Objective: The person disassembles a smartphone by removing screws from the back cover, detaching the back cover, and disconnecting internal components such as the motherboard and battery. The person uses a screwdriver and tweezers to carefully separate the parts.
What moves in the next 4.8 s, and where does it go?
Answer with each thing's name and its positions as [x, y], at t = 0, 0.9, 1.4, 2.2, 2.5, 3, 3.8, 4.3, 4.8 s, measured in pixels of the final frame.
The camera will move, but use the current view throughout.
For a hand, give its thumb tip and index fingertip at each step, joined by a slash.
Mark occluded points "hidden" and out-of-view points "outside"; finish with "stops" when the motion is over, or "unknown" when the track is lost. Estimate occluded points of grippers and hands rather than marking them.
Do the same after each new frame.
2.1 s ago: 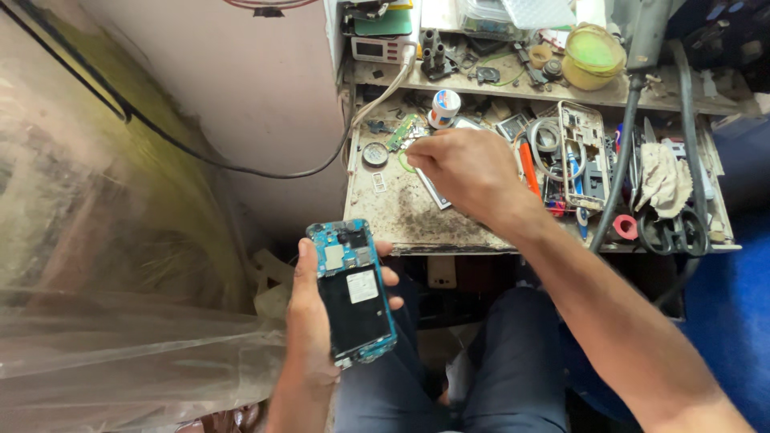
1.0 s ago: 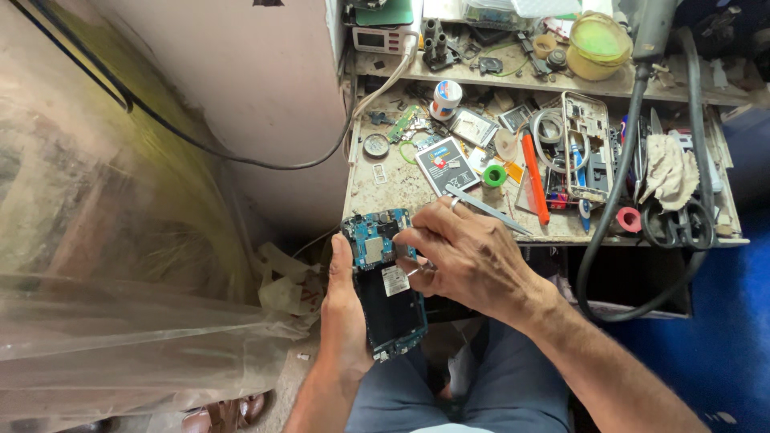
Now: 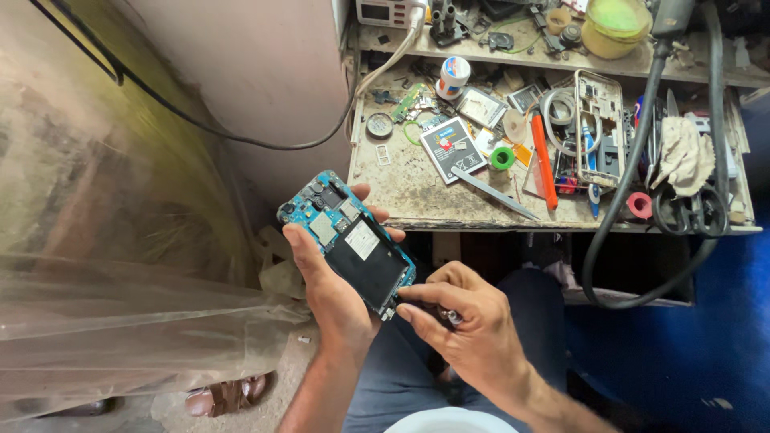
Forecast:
black smartphone chassis: [350, 247] [357, 252] [380, 245] [516, 146] [515, 131] stops
blue phone motherboard: [327, 218] [338, 224] [373, 199] [613, 136] [534, 147] [428, 192] [470, 323] [458, 391] [463, 411]
silver precision screwdriver: [450, 316] [466, 276] [506, 271] [664, 284] [587, 286] [495, 306] [529, 351] [496, 329] [487, 322]
left hand: [281, 231]/[355, 190] [290, 243]/[363, 193] [322, 207]/[402, 192] [519, 94]/[490, 58] [483, 181]/[479, 174] [450, 303]/[445, 275] [449, 334]/[441, 320] [413, 312]/[421, 319] [419, 312]/[424, 316]
right hand: [404, 313]/[405, 290] [421, 269]/[422, 259] [467, 261]/[460, 261] [671, 240]/[649, 242] [582, 246]/[569, 246] [484, 267]/[469, 272] [484, 347]/[496, 364] [456, 322]/[457, 333] [455, 320]/[468, 341]

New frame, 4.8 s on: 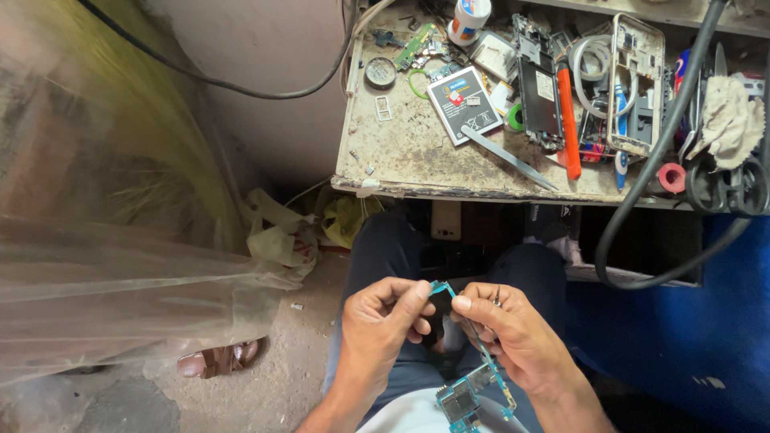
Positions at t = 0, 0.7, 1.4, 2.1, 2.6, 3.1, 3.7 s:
blue phone motherboard: [466, 396] [454, 397] [455, 398] [440, 292] [447, 286] [470, 290] [398, 131]
silver precision screwdriver: [494, 303] [491, 307] [491, 310] [498, 307] [509, 304] [564, 288] [541, 191]
left hand: [422, 290]/[427, 295] [407, 275]/[424, 294] [423, 289]/[426, 299] [409, 281]/[415, 291] [412, 285]/[417, 289] [435, 284]/[433, 269] [453, 221]/[473, 192]
right hand: [460, 300]/[473, 322] [456, 303]/[467, 325] [454, 307]/[464, 328] [460, 303]/[461, 320] [470, 297]/[483, 316] [540, 289]/[501, 278] [535, 210]/[559, 161]

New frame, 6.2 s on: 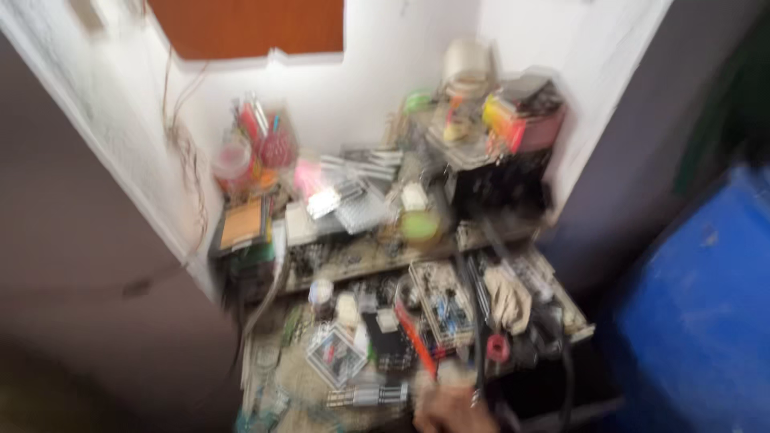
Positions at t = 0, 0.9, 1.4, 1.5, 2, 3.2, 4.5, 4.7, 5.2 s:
black smartphone chassis: [385, 327] [379, 338] [383, 351] [385, 352] [384, 351] outside outside outside outside
left hand: outside/[335, 422] outside [244, 330]/[245, 322] [243, 326]/[247, 322] [244, 325]/[247, 323] outside outside outside outside
right hand: [420, 389]/[428, 378] [399, 361]/[400, 357] [406, 371]/[404, 368] [408, 372]/[406, 367] [406, 373]/[405, 367] outside outside outside outside

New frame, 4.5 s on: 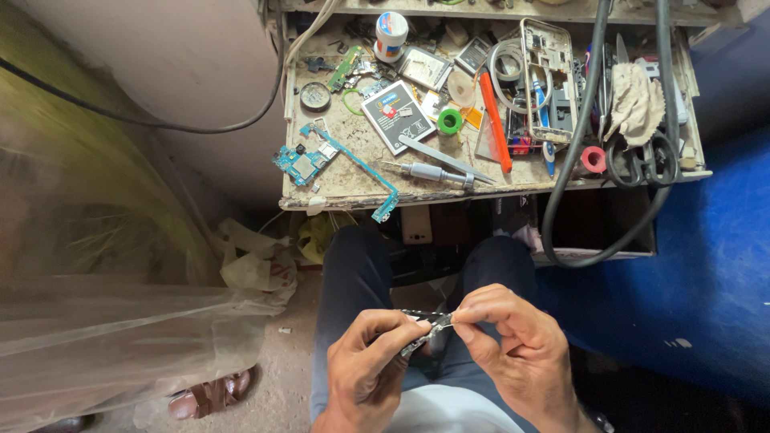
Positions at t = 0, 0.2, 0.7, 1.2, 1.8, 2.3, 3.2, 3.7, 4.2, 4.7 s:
black smartphone chassis: [421, 330] [421, 330] [355, 318] [349, 322] [348, 323] [344, 317] [347, 317] [357, 311] [354, 310] [344, 311]
small thin metal pin: [448, 316] [445, 317] [440, 330] [439, 337] [443, 336] [437, 323] [434, 328] [428, 332] [427, 333] [438, 335]
left hand: [404, 350]/[422, 323] [402, 352]/[422, 321] [419, 355]/[429, 339] [425, 342]/[427, 349] [425, 343]/[429, 346] [417, 339]/[425, 330] [414, 356]/[423, 335] [410, 363]/[419, 343] [406, 363]/[419, 343] [409, 352]/[416, 340]
right hand: [459, 335]/[459, 319] [456, 333]/[458, 319] [445, 338]/[456, 329] [449, 343]/[456, 336] [444, 346]/[456, 336] [448, 335]/[459, 326] [442, 331]/[442, 317] [448, 341]/[439, 326] [448, 341]/[437, 326] [455, 333]/[446, 327]

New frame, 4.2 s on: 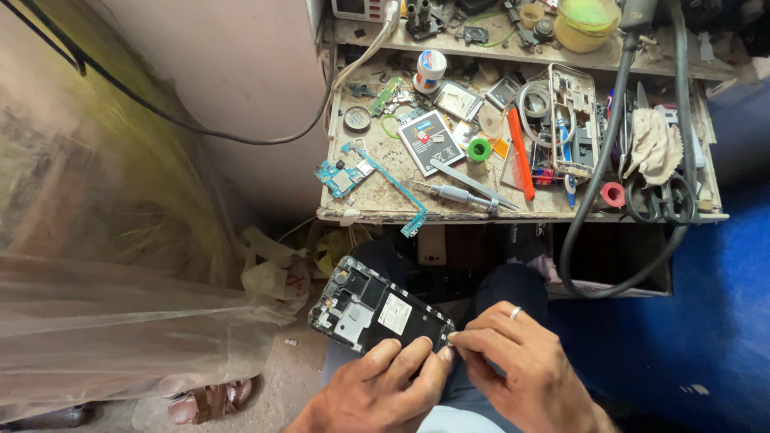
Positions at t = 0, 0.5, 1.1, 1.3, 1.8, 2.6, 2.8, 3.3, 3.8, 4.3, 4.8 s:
black smartphone chassis: [381, 315] [373, 315] [363, 318] [365, 318] [361, 324] [360, 316] [345, 315] [352, 317] [366, 313] [341, 309] [347, 316]
small thin metal pin: [449, 344] [458, 348] [446, 331] [443, 330] [443, 332] [446, 334] [450, 337] [440, 331] [440, 328] [441, 325] [434, 327]
left hand: [427, 371]/[443, 351] [431, 360]/[440, 348] [419, 367]/[427, 333] [418, 374]/[429, 336] [421, 359]/[436, 339] [423, 355]/[436, 340] [426, 349]/[428, 333] [423, 362]/[425, 344] [400, 380]/[418, 352] [398, 364]/[414, 340] [410, 362]/[422, 337]
right hand: [468, 354]/[460, 338] [475, 348]/[466, 341] [459, 342]/[457, 327] [457, 340]/[454, 324] [455, 341]/[450, 327] [455, 345]/[458, 335] [456, 345]/[462, 334] [450, 339]/[454, 325] [474, 357]/[444, 330] [450, 332]/[449, 320] [447, 341]/[442, 326]

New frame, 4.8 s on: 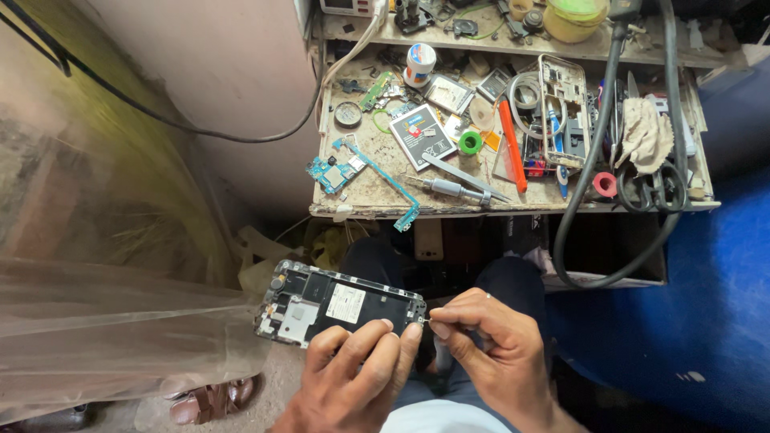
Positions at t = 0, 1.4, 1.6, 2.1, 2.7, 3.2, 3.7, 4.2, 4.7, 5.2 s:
black smartphone chassis: [340, 309] [343, 325] [344, 324] [341, 338] [335, 353] [336, 355] [333, 356] [337, 356] stops
small thin metal pin: [427, 320] [434, 332] [434, 327] [422, 339] hidden hidden hidden hidden hidden hidden
left hand: [403, 354]/[415, 329] [416, 347]/[428, 337] [418, 348]/[428, 339] [409, 364]/[416, 349] [403, 371]/[408, 367] [399, 371]/[408, 369] [402, 374]/[408, 372] [399, 375]/[412, 373] [402, 376]/[410, 372] [405, 366]/[405, 365]
right hand: [440, 333]/[435, 318] [434, 328]/[439, 321] [440, 325]/[446, 319] [430, 342]/[429, 333] [423, 365]/[416, 364] [419, 363]/[422, 353] [423, 366]/[415, 368] [421, 369]/[417, 369] [419, 368]/[418, 361] [416, 361]/[418, 350]

